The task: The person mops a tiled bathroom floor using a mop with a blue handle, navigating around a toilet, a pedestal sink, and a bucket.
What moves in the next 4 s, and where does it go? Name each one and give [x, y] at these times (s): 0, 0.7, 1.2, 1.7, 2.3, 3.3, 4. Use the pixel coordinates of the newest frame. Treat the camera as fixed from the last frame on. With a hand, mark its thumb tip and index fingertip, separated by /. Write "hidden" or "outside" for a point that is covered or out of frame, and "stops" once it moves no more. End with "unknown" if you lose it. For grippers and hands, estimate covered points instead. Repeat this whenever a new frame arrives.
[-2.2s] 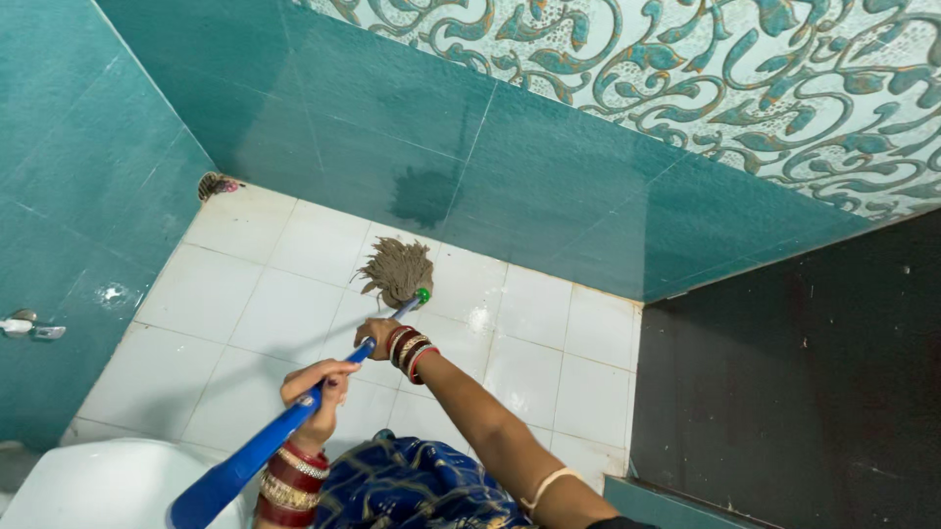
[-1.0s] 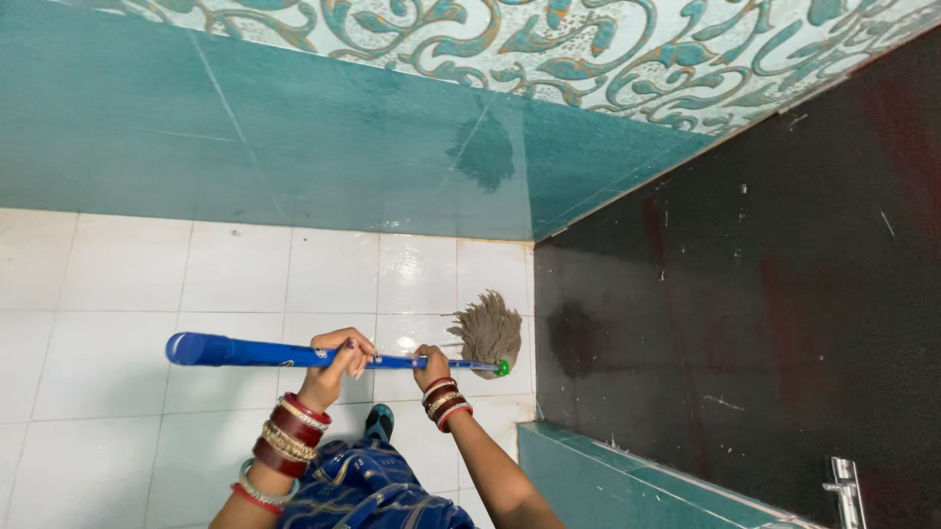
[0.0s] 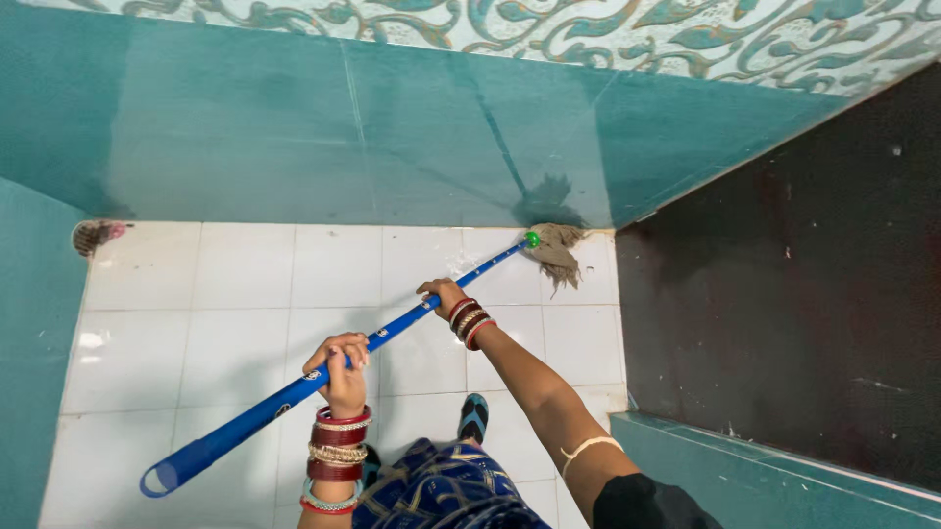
string mop with blue handle: [404, 320] [233, 436] [343, 327] [447, 279] [525, 262] [234, 357] [319, 334]
left hand: [331, 342]/[358, 338] outside/[168, 526] [251, 393]/[272, 379] [393, 306]/[409, 303] [484, 255]/[497, 262] [88, 416]/[123, 411] [201, 377]/[224, 374]
right hand: [425, 298]/[416, 290] [248, 423]/[233, 418] [353, 319]/[348, 316] [451, 281]/[453, 269] [526, 261]/[532, 255] [253, 354]/[239, 344] [331, 339]/[325, 329]

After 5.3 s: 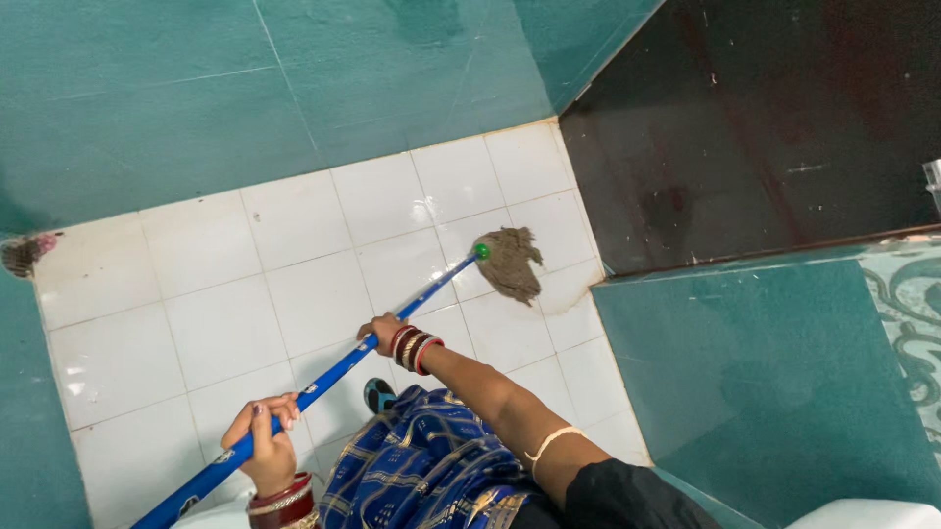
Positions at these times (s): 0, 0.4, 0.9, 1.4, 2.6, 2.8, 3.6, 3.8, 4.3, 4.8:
string mop with blue handle: [353, 357] [235, 416] [318, 364] [443, 314] [283, 401] [220, 412] [207, 436] [266, 399] [389, 363] [302, 410]
left hand: [258, 402]/[285, 402] [87, 514]/[125, 504] [189, 420]/[213, 415] [366, 295]/[387, 298] [157, 440]/[191, 432] [52, 496]/[88, 477] outside/[114, 502] [161, 453]/[202, 437] [335, 362]/[357, 366] [230, 415]/[259, 420]
right hand: [372, 343]/[358, 337] [253, 416]/[235, 409] [326, 366]/[320, 354] [439, 319]/[445, 314] [326, 377]/[313, 367] [262, 379]/[254, 373] [245, 409]/[253, 398] [295, 375]/[300, 366] [399, 356]/[411, 337] [324, 394]/[327, 393]

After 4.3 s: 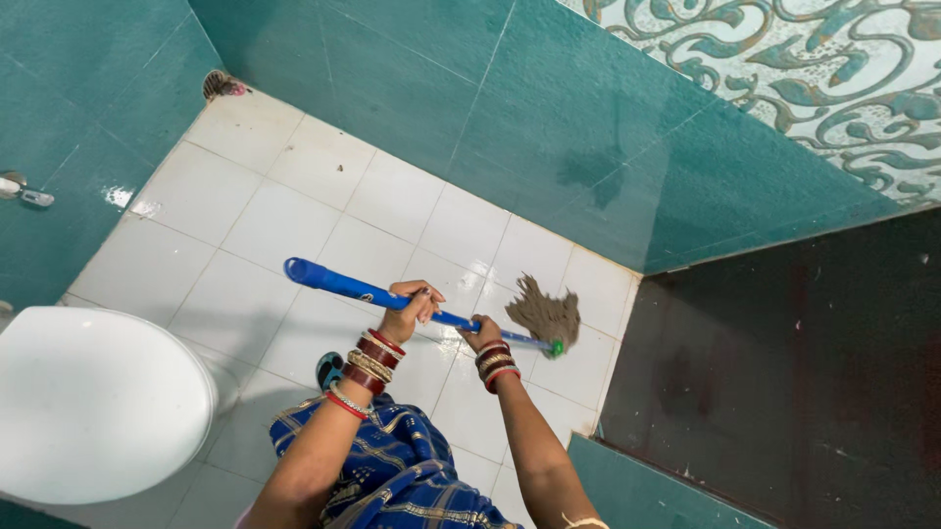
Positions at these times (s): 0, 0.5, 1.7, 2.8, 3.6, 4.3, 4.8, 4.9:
string mop with blue handle: [453, 320] [372, 314] [237, 441] outside outside outside outside outside
left hand: [428, 288]/[440, 303] [332, 281]/[348, 299] [160, 481]/[192, 454] outside outside outside outside outside
right hand: [454, 324]/[471, 314] [386, 316]/[388, 316] [252, 436]/[252, 428] outside outside [509, 506]/[492, 497] outside outside

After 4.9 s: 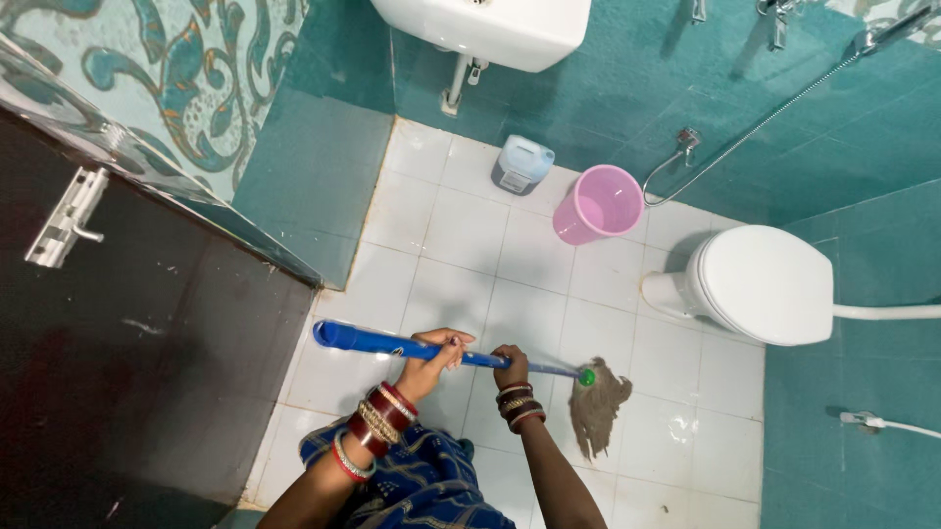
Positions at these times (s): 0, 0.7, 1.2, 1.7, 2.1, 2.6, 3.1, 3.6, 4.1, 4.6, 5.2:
string mop with blue handle: [482, 360] [314, 284] [335, 332] [366, 413] [379, 412] [448, 390] [538, 395] [580, 368] [449, 312] [358, 325] [416, 436]
left hand: [459, 341]/[473, 343] [249, 329]/[264, 318] [302, 367]/[317, 360] [342, 456]/[353, 437] [347, 409]/[365, 396] [433, 363]/[448, 364] [535, 354]/[544, 366] [586, 323]/[595, 342] [423, 285]/[433, 300] [327, 304]/[328, 296] [398, 407]/[395, 396]
right hand: [499, 354]/[492, 349] [335, 266]/[328, 266] [332, 324]/[343, 313] [374, 393]/[381, 387] [382, 403]/[395, 400] [448, 391]/[459, 400] [537, 409]/[541, 413] [578, 374]/[581, 369] [458, 312]/[455, 303] [358, 319]/[367, 319] [403, 428]/[407, 434]

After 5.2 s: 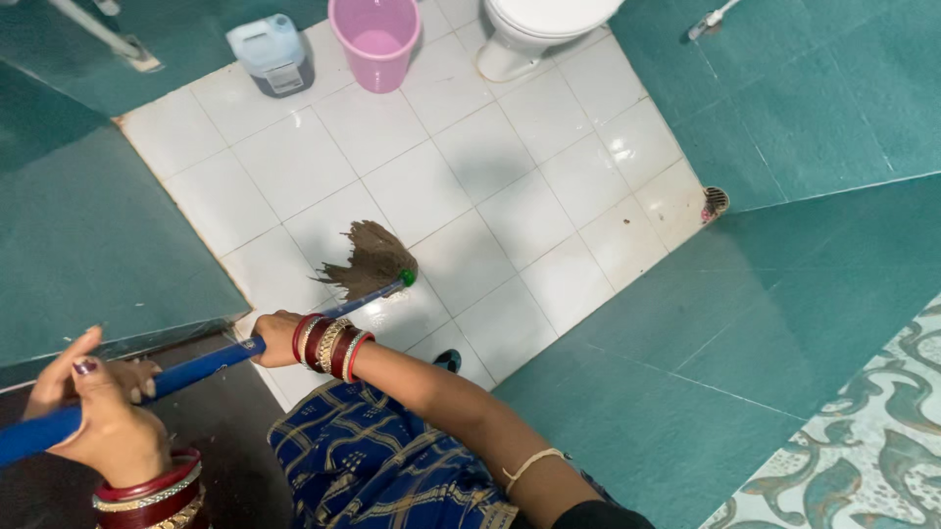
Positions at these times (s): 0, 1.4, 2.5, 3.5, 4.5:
string mop with blue handle: [235, 354] [495, 268] [206, 216] [422, 33] [263, 75]
left hand: [84, 358]/[95, 350] [472, 247]/[481, 251] [102, 257]/[136, 235] outside/[401, 2] [136, 35]/[173, 40]
right hand: [258, 355]/[272, 356] [509, 270]/[499, 261] [231, 218]/[221, 219] [429, 60]/[430, 51] [295, 101]/[279, 98]

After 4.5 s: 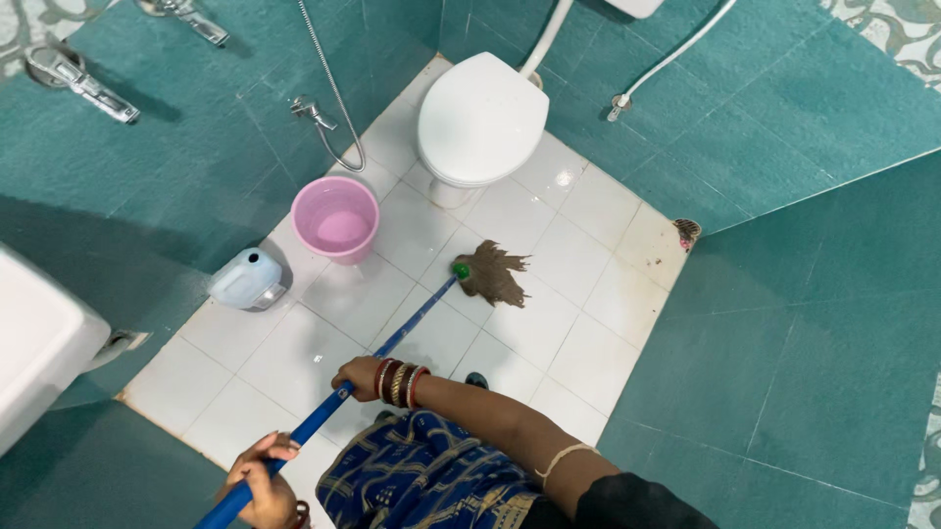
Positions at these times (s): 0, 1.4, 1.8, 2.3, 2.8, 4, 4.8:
string mop with blue handle: [334, 400] [530, 202] [559, 216] [449, 280] [419, 298] [506, 223] [568, 200]
left hand: [249, 464]/[270, 437] [518, 191]/[527, 196] [552, 198]/[560, 202] [418, 267]/[431, 271] [380, 290]/[393, 300] [487, 234]/[494, 232] [552, 191]/[563, 189]
right hand: [354, 389]/[340, 392] [526, 205]/[526, 205] [549, 222]/[552, 221] [450, 291]/[440, 284] [416, 298]/[422, 299] [498, 232]/[499, 226] [565, 210]/[569, 205]

